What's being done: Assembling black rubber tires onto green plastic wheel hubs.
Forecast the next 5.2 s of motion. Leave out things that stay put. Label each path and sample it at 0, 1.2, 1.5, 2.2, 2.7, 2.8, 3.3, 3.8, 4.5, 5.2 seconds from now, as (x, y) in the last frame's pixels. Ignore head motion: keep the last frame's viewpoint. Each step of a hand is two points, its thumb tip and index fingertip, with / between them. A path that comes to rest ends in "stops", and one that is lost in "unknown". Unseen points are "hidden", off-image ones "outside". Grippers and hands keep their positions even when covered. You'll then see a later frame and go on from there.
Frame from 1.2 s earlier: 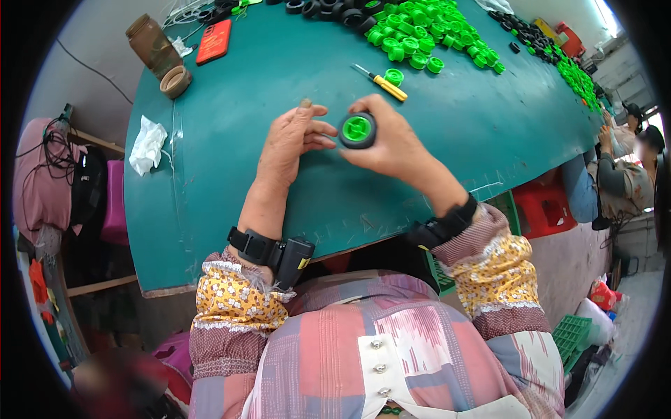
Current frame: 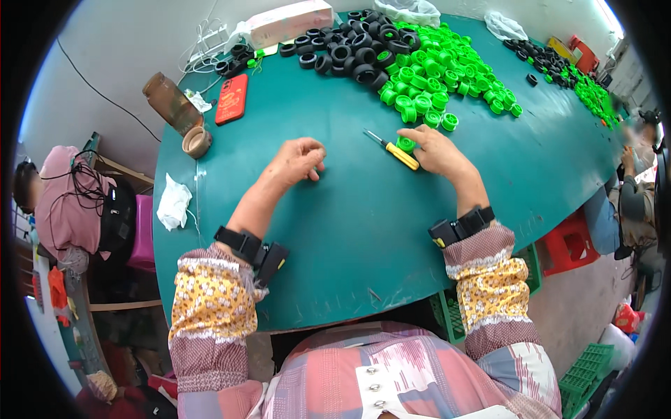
green plastic wheel hub: (406, 144) (378, 152) (348, 202) (352, 204) (345, 186) (350, 181) (335, 185) (352, 186) (363, 176) (345, 193)
black rubber tire: hidden (295, 225) (300, 214) (293, 202) (326, 197) (335, 193) (327, 190) (339, 193) (341, 191) (331, 192)
left hand: (323, 153)/(323, 153) (294, 238)/(295, 197) (296, 213)/(295, 204) (305, 213)/(283, 185) (307, 192)/(329, 181) (313, 186)/(337, 177) (310, 183)/(328, 171) (321, 186)/(342, 178) (323, 184)/(340, 175) (346, 194)/(345, 176)
right hand: (419, 150)/(400, 132) (378, 164)/(381, 144) (350, 212)/(348, 190) (353, 218)/(352, 188) (346, 191)/(338, 182) (352, 184)/(343, 176) (337, 192)/(338, 182) (360, 180)/(349, 181) (375, 167)/(355, 180) (342, 213)/(344, 179)

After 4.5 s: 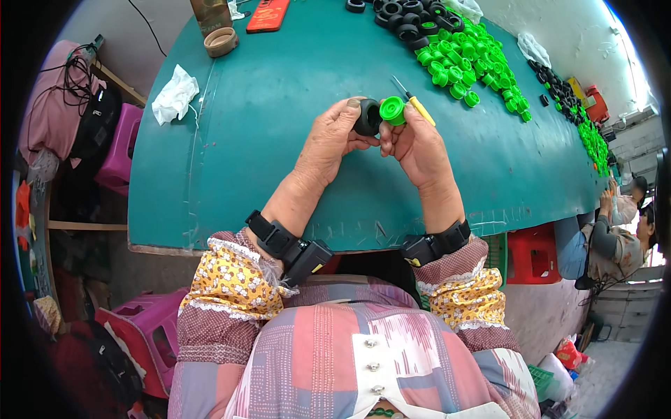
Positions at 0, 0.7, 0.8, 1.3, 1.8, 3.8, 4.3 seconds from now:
green plastic wheel hub: (392, 110) (371, 119) (369, 115) (377, 119) (382, 117) (357, 92) (362, 103)
black rubber tire: (367, 117) (358, 114) (359, 112) (370, 115) (377, 115) (354, 91) (358, 102)
left hand: (354, 103)/(368, 103) (377, 117)/(371, 107) (376, 116)/(371, 108) (386, 126)/(379, 102) (383, 119)/(377, 104) (363, 98)/(361, 97) (367, 109)/(364, 107)
right hand: (409, 103)/(385, 110) (365, 136)/(374, 106) (375, 131)/(380, 104) (386, 116)/(370, 111) (383, 113)/(370, 113) (374, 79)/(357, 84) (375, 90)/(359, 99)

